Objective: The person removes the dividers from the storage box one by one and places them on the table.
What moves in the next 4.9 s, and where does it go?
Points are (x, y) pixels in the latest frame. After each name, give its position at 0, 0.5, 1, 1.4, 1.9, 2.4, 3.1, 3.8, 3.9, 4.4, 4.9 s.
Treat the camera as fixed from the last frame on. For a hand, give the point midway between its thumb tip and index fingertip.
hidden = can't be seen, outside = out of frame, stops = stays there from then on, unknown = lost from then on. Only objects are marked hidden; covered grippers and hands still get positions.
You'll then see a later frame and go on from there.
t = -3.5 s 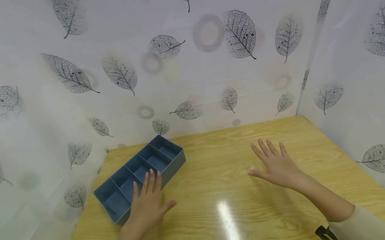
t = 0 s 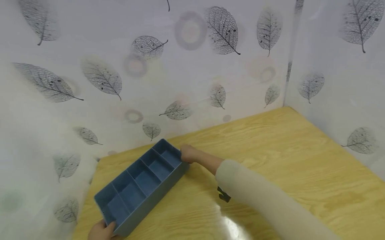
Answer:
blue storage box: (142, 189) (153, 187) (163, 184) (171, 182) (184, 181) (194, 179) (203, 176) stops
blue plastic divider: (162, 161) (173, 161) (184, 162) (192, 161) (206, 164) (217, 165) (226, 165) stops
blue plastic divider: (150, 171) (160, 171) (169, 171) (178, 169) (191, 170) (201, 171) (209, 171) stops
right hand: (185, 157) (195, 161) (207, 163) (216, 164) (231, 170) (242, 173) (253, 176) (246, 166) (246, 163) (238, 156) (236, 156)

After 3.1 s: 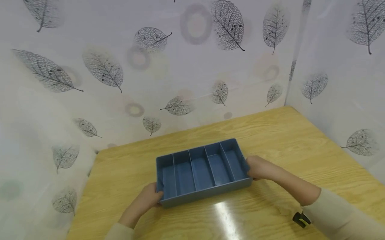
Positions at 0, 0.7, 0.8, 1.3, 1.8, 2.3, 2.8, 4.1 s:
right hand: (252, 174) (247, 164) (247, 161) (239, 154) (237, 154) (231, 153) (228, 155) (227, 161)

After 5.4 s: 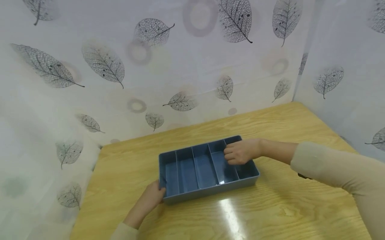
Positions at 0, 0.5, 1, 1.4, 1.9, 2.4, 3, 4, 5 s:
blue plastic divider: (232, 161) (232, 160) (232, 158) (233, 157) (233, 153) (232, 145) (243, 126) (258, 116) (260, 120)
right hand: (231, 160) (231, 159) (232, 157) (233, 156) (234, 150) (235, 142) (246, 123) (262, 114) (263, 119)

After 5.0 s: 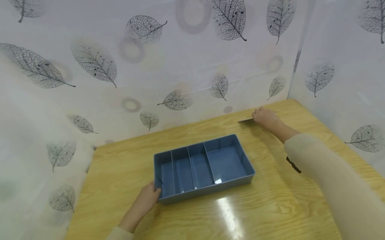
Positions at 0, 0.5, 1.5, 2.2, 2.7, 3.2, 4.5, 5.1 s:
right hand: (259, 118) (254, 119) (255, 124) (255, 123) (250, 130) (242, 136) (212, 161) (210, 168)

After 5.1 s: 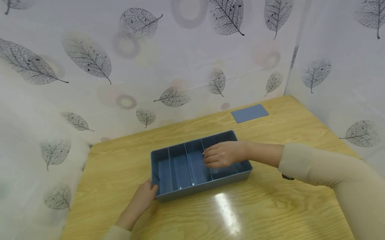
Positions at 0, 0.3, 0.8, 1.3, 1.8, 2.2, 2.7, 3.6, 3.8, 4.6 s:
blue plastic divider: (206, 161) (206, 161) (207, 161) (207, 160) (207, 158) (206, 156) (205, 155) (205, 150) (207, 148) (230, 127)
right hand: (207, 165) (207, 166) (207, 168) (209, 167) (208, 164) (208, 163) (208, 160) (211, 153) (211, 151) (232, 127)

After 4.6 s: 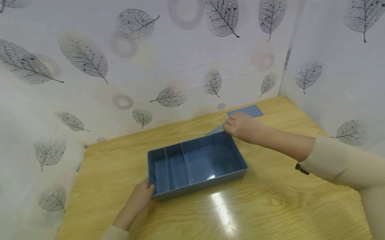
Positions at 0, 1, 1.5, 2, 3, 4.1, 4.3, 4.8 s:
blue plastic divider: (226, 127) (255, 120) (256, 124) (256, 127) stops
right hand: (228, 126) (253, 122) (255, 126) (255, 130) (254, 134) stops

